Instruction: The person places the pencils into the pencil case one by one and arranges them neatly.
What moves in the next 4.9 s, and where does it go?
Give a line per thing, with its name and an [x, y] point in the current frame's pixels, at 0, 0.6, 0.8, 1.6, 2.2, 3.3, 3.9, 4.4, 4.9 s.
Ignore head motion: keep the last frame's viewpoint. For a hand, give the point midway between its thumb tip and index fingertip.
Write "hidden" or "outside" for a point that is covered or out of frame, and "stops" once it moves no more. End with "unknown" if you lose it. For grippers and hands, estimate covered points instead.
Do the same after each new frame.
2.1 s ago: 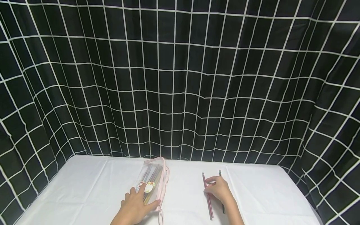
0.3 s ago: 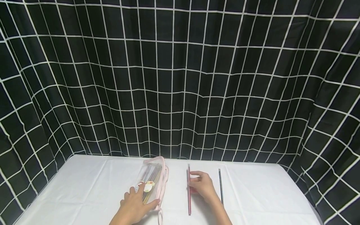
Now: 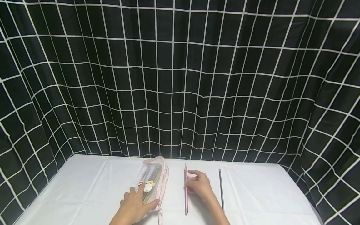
red pencil: [186, 189] [178, 187] [176, 186] [166, 181] [162, 183] hidden hidden hidden hidden
right hand: [194, 171] [187, 170] [184, 169] [178, 164] [174, 167] [169, 168] [173, 169] [183, 170] [198, 167]

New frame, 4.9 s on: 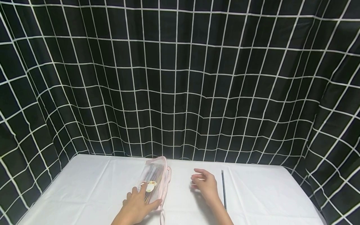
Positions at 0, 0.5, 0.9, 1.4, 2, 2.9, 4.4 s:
dark blue pencil: [224, 192] [224, 192] [224, 192] [224, 192] [225, 192] [223, 193] [214, 192]
right hand: [200, 168] [207, 167] [214, 166] [224, 166] [228, 170] [227, 177] [220, 174]

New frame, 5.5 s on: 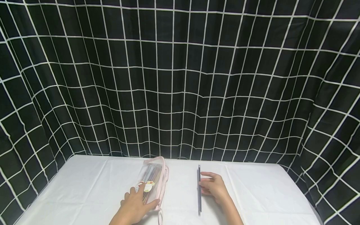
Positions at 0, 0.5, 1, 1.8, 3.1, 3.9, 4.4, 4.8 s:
dark blue pencil: [200, 189] [192, 191] [189, 191] [179, 183] [165, 181] hidden hidden hidden
right hand: [207, 172] [200, 173] [197, 173] [188, 167] [177, 165] [172, 167] stops

